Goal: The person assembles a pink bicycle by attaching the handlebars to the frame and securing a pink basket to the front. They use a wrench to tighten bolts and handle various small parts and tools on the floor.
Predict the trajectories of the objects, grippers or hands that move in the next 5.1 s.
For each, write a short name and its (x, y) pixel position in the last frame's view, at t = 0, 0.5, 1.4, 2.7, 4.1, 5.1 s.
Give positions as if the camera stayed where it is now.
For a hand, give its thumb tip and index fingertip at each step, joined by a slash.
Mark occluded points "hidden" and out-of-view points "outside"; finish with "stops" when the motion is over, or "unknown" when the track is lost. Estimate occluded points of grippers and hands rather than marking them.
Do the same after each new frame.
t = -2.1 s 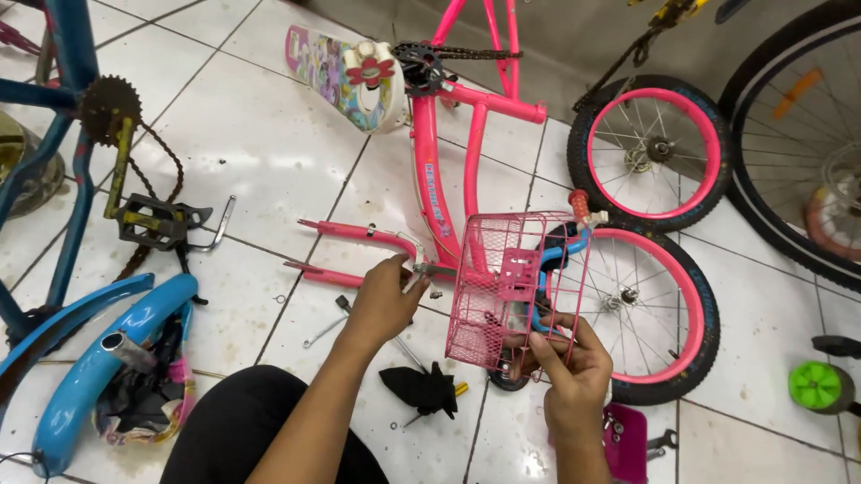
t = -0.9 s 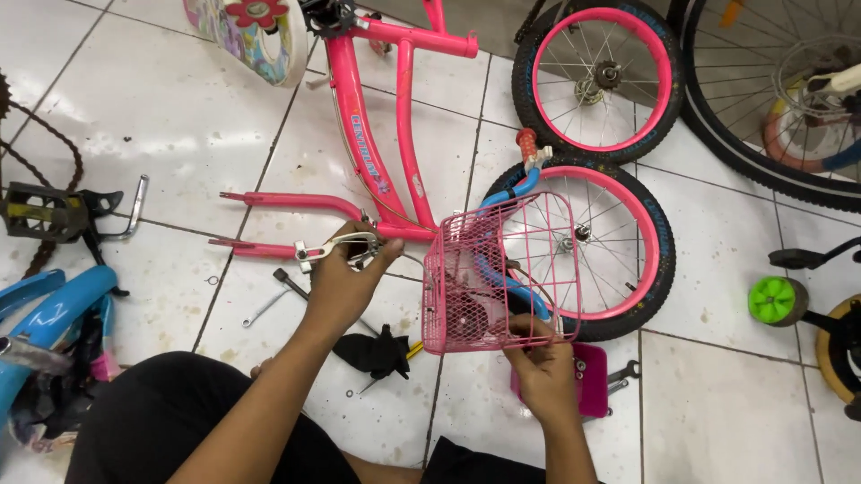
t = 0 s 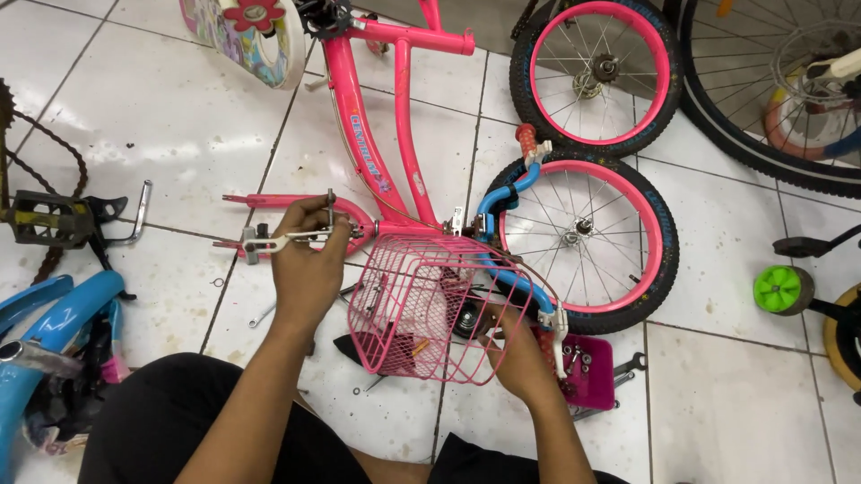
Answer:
pink wire basket with brake caliper: (433, 307) (410, 337) (463, 340) (469, 300) (448, 311) (127, 310)
left hand: (345, 221)/(334, 200) (326, 224)/(324, 204) (396, 264)/(369, 214) (391, 279)/(404, 284) (429, 306)/(392, 231) (98, 333)/(28, 317)
right hand: (484, 344)/(483, 308) (484, 321)/(485, 307) (554, 327)/(519, 314) (585, 318)/(558, 301) (481, 333)/(477, 300) (153, 323)/(199, 258)

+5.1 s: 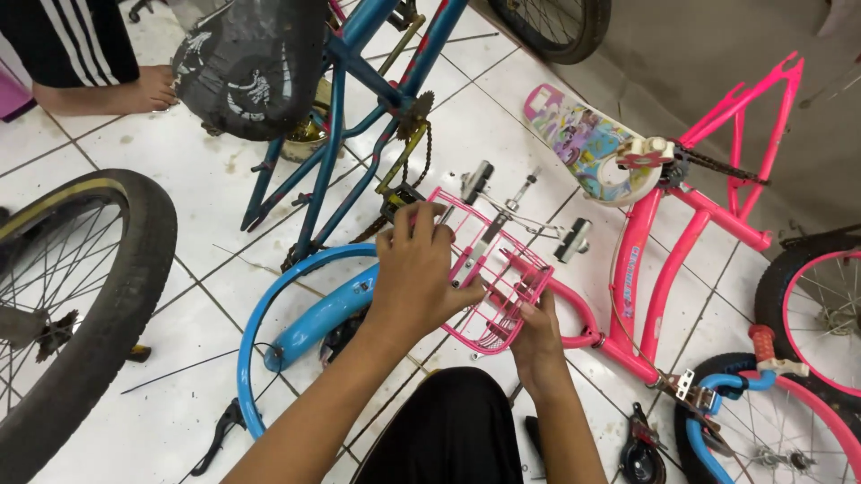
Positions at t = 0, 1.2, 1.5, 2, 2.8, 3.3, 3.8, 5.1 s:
pink wire basket with brake caliper: (487, 276) (506, 266) (515, 259) (427, 274) (289, 314) (418, 272) (498, 267) (488, 173)
colorful bicycle saddle with seat post: (342, 339) (342, 339) (342, 339) (342, 339) (342, 339) (342, 339) (342, 339) (409, 312)
left hand: (469, 279)/(445, 246) (496, 277)/(471, 248) (507, 273)/(474, 246) (411, 286)/(373, 245) (282, 330)/(235, 308) (419, 283)/(365, 244) (425, 313)/(420, 281) (443, 311)/(440, 314)
right hand: (520, 299)/(519, 266) (539, 329)/(536, 319) (577, 299)/(582, 277) (455, 306)/(483, 247) (329, 343)/(368, 258) (475, 293)/(482, 238) (552, 304)/(550, 279) (493, 195)/(506, 225)

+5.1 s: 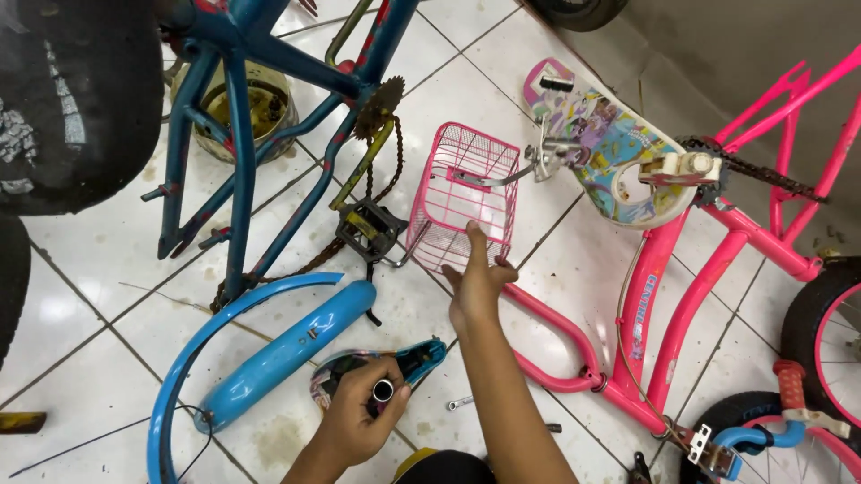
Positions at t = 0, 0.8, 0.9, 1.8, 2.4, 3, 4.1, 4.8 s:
pink wire basket with brake caliper: (465, 199) (461, 216) stops
colorful bicycle saddle with seat post: (370, 376) (398, 363) (407, 365) outside (614, 465) (619, 440) (604, 422) (587, 455)
pink bicycle frame with blue handlebars: (659, 312) (659, 312) (659, 312) (659, 312) (659, 312) (659, 312) (703, 311) (725, 352)
left hand: (406, 391)/(401, 394) (440, 374)/(436, 376) (455, 374)/(447, 382) outside/(647, 449) (633, 422)/(597, 425) (639, 398)/(604, 408) (622, 383)/(602, 390) (636, 423)/(614, 394)
right hand: (473, 226)/(493, 254) (484, 312)/(483, 305) (487, 330)/(472, 318) outside outside (691, 408)/(726, 421) (780, 453)/(832, 432) outside

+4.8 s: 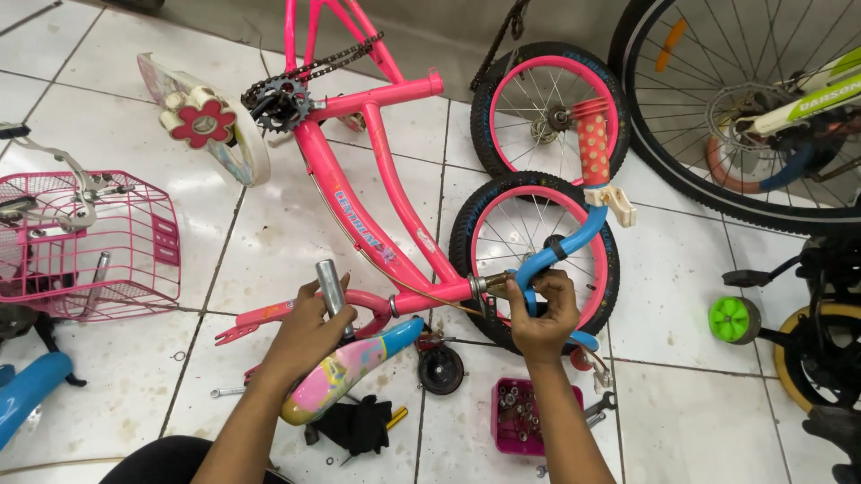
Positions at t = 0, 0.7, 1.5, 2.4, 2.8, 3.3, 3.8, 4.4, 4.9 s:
colorful bicycle saddle with seat post: (343, 368) (350, 355) (376, 364) (390, 377) (453, 419) (451, 412) (384, 381) (275, 336) (267, 328)
round black band brake: (440, 367) (440, 367) (440, 367) (457, 361) (517, 412) (511, 416) (532, 421) stops
black cloth: (352, 423) (352, 423) (352, 423) (352, 423) (352, 423) (352, 423) (352, 423) (352, 404) (372, 331)
stubby red-handled screwdriver: hidden hidden hidden hidden hidden hidden (486, 414) (393, 390) (351, 388)
left hand: (357, 315)/(354, 302) (355, 311)/(355, 284) (381, 318)/(377, 301) (405, 332)/(382, 333) (467, 380)/(463, 352) (462, 380)/(458, 358) (404, 366)/(386, 346) (284, 321)/(258, 318) (273, 312)/(251, 317)
right hand: (512, 282)/(536, 292) (508, 272)/(518, 276) (484, 253)/(487, 246) (441, 383)/(449, 332) (519, 444)/(514, 395) (535, 429)/(519, 409) (486, 433)/(478, 418) (373, 424)/(386, 394) (348, 371)/(371, 360)

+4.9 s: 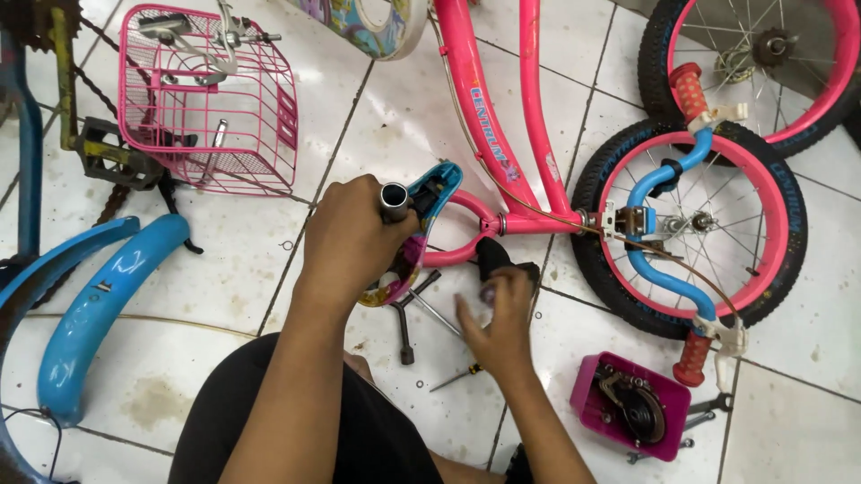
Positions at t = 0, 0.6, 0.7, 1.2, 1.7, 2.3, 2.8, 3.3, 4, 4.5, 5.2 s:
colorful bicycle saddle with seat post: (404, 235) (379, 225) (355, 227) (294, 226) (294, 211) (284, 213) (320, 229) (301, 224) (333, 239) (455, 292) (523, 346)
magenta plastic parts tub: (630, 406) (630, 406) (630, 406) (630, 406) (630, 406) (630, 406) (630, 406) (630, 406) (630, 406) (630, 406) (601, 395)
black cloth: (503, 265) (495, 276) (495, 276) (495, 276) (495, 276) (495, 276) (495, 276) (495, 276) (495, 276) (529, 287) (528, 281)
yellow-handled screwdriver: (468, 371) (468, 371) (468, 371) (468, 371) (468, 371) (468, 371) (474, 371) (371, 290) (329, 263) (299, 244) (299, 244)
stubby red-handled screwdriver: (452, 316) (403, 302) (388, 302) hidden hidden hidden (483, 355) (398, 298) (404, 275) (419, 279) (441, 284)
black Y-shaped socket wrench: (401, 307) (407, 290) (420, 286) (366, 286) hidden hidden (235, 252) stops
left hand: (416, 219)/(386, 219) (378, 214)/(361, 208) (351, 218)/(338, 209) (266, 217)/(266, 201) (262, 203)/(262, 190) (251, 209)/(258, 195) (305, 227)/(305, 203) (285, 215)/(283, 196) (325, 233)/(327, 214) (477, 297)/(481, 275) (563, 359)/(557, 344)
right hand: (458, 300)/(483, 295) (413, 316)/(410, 303) (403, 318)/(400, 310) (341, 310)/(327, 301) (337, 310)/(344, 289) (324, 288)/(319, 283) (500, 381)/(484, 359) (383, 311)/(385, 297) (396, 290)/(402, 272) (498, 332)/(502, 310) (669, 430)/(681, 425)

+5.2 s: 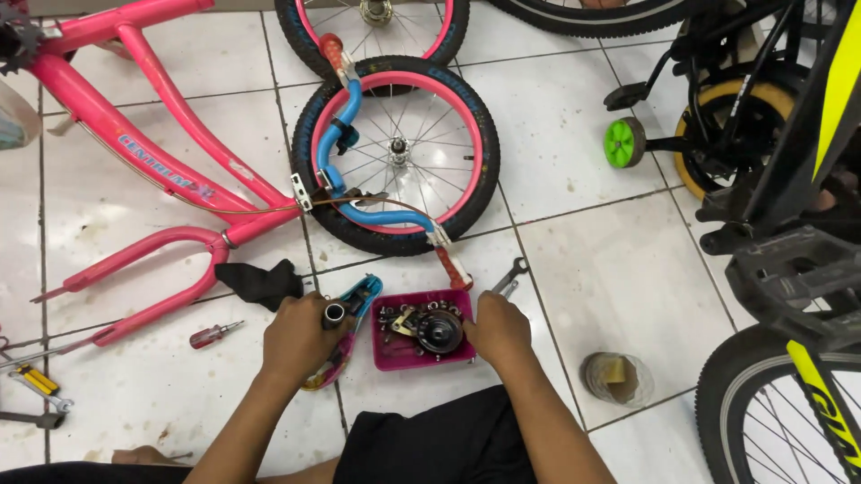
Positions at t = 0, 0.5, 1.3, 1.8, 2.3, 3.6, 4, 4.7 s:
colorful bicycle saddle with seat post: (336, 333) (318, 334) (318, 334) (318, 334) (318, 334) (339, 358) (220, 339) (151, 345)
magenta plastic parts tub: (422, 329) (425, 331) (557, 316) (584, 307) stops
black cloth: (260, 282) (260, 282) (260, 282) (260, 282) (260, 282) (260, 282) (260, 282) (218, 338)
left hand: (345, 325)/(342, 315) (399, 352)/(375, 380) (530, 355)/(529, 364) (486, 330)/(479, 310) (492, 320)/(490, 302) (362, 353)/(362, 333) (197, 342)/(191, 333) (108, 339)/(121, 337)
right hand: (469, 323)/(485, 311) (478, 334)/(466, 333) (605, 298)/(598, 287) (513, 301)/(509, 279) (522, 302)/(501, 283) (289, 195)/(298, 167) (252, 257)/(242, 257) (224, 361)/(212, 332)

